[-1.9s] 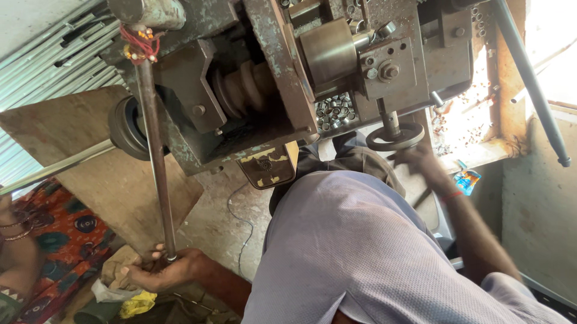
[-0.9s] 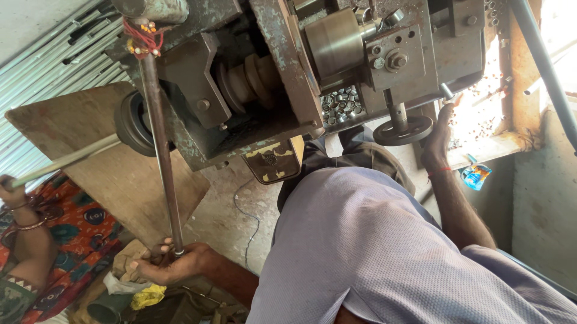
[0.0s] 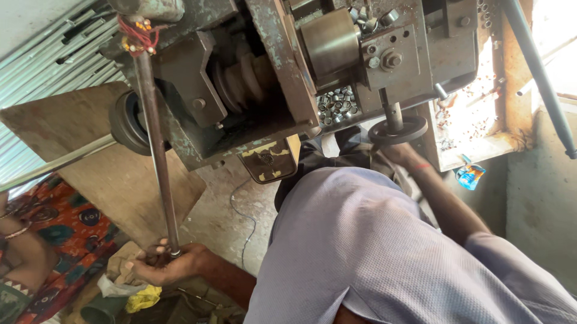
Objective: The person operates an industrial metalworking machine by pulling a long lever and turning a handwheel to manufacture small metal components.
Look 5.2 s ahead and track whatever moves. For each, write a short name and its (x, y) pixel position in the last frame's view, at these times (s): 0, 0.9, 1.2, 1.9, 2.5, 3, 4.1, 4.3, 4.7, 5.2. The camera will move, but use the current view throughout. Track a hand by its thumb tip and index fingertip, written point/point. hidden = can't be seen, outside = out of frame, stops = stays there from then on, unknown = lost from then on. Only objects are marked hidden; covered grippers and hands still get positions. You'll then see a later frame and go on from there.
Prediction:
left hand: (154, 248)/(133, 258) (134, 273)/(137, 254) (154, 252)/(134, 260) (152, 256)/(129, 262) (140, 273)/(137, 255) (147, 269)/(135, 259) (156, 251)/(128, 263) (160, 248)/(137, 264) (162, 246)/(139, 263) (143, 274)/(131, 260)
right hand: (374, 137)/(373, 139) (375, 148)/(372, 146) (393, 136)/(391, 132) (450, 103)/(412, 119) (445, 114)/(410, 123) (405, 149)/(396, 150) (384, 143)/(380, 143) (424, 128)/(405, 134) (450, 104)/(415, 114) (443, 102)/(404, 116)

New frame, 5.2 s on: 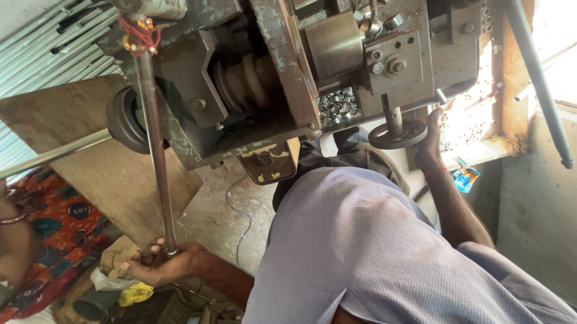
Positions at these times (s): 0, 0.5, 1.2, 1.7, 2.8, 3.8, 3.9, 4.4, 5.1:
left hand: (138, 271)/(126, 257) (145, 259)/(118, 265) (172, 244)/(143, 267) (153, 241)/(126, 264) (149, 254)/(122, 261) (158, 242)/(128, 264) (166, 242)/(134, 267) (150, 268)/(158, 255) (156, 242)/(128, 262)
right hand: (442, 107)/(403, 119) (411, 133)/(401, 125) (362, 145)/(364, 149) (409, 138)/(402, 129) (447, 105)/(404, 119) (379, 153)/(375, 153) (378, 141)/(387, 141) (360, 142)/(364, 142) (403, 137)/(400, 129)

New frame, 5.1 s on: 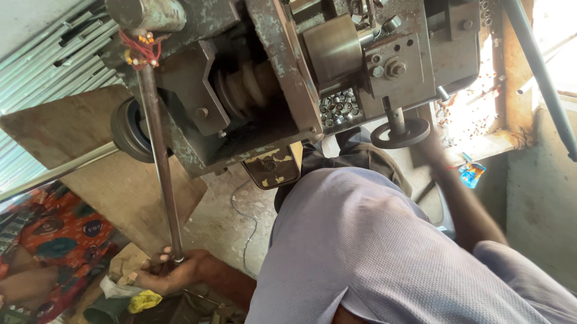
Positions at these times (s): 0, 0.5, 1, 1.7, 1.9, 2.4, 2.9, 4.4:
left hand: (164, 250)/(137, 271) (151, 263)/(129, 269) (164, 249)/(136, 270) (169, 248)/(141, 272) (160, 250)/(136, 274) (176, 248)/(142, 275) (165, 250)/(137, 277) (150, 273)/(127, 267)
right hand: (406, 135)/(403, 127) (449, 109)/(415, 122) (446, 100)/(406, 117) (430, 115)/(408, 126) (375, 144)/(375, 150) (379, 144)/(383, 141) (381, 152)/(381, 147) (448, 109)/(412, 119)

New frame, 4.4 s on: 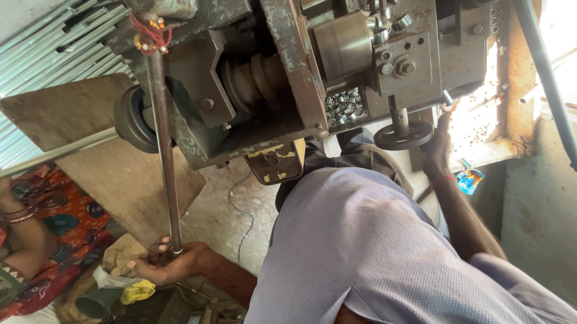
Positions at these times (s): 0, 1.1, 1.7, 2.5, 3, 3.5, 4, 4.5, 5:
left hand: (146, 264)/(123, 256) (180, 248)/(156, 265) (158, 241)/(131, 262) (160, 241)/(130, 261) (148, 252)/(128, 254) (164, 238)/(136, 261) (178, 243)/(148, 270) (178, 246)/(151, 266) (158, 241)/(130, 263)
right hand: (451, 114)/(415, 122) (370, 146)/(372, 140) (406, 149)/(398, 150) (453, 114)/(415, 124) (449, 108)/(408, 121) (374, 143)/(374, 146) (385, 139)/(387, 137) (364, 142)/(367, 138) (415, 137)/(408, 133)

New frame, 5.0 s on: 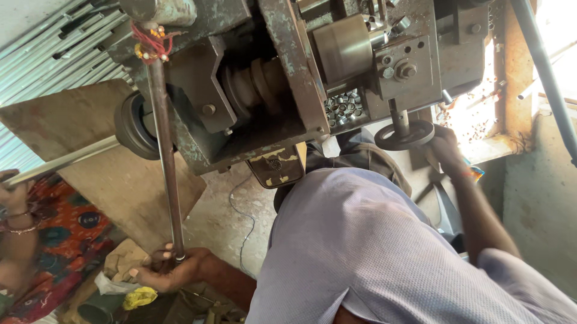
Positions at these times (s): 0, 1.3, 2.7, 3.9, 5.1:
left hand: (160, 247)/(134, 271) (154, 254)/(129, 269) (163, 247)/(134, 270) (156, 265)/(134, 263) (180, 249)/(150, 275)
right hand: (415, 137)/(407, 132) (449, 105)/(405, 120) (372, 149)/(372, 148) (454, 108)/(419, 116) (391, 138)/(390, 132)

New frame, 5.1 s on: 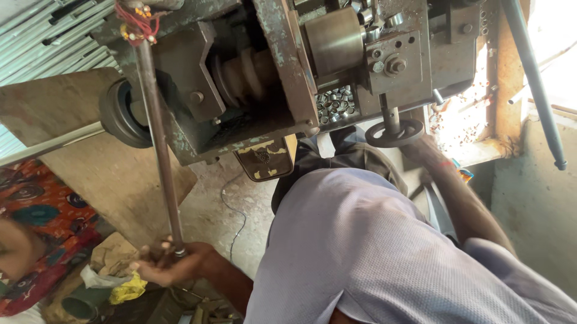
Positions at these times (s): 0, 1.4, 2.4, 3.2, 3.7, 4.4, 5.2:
left hand: (166, 241)/(133, 266) (141, 241)/(116, 258) (143, 249)/(118, 256) (150, 240)/(122, 262) (160, 245)/(129, 265) (144, 244)/(118, 262) (144, 250)/(123, 253)
right hand: (383, 137)/(382, 131) (408, 134)/(394, 143) (445, 106)/(403, 119) (378, 150)/(378, 152) (361, 142)/(363, 138) (405, 140)/(397, 129) (443, 112)/(416, 116)

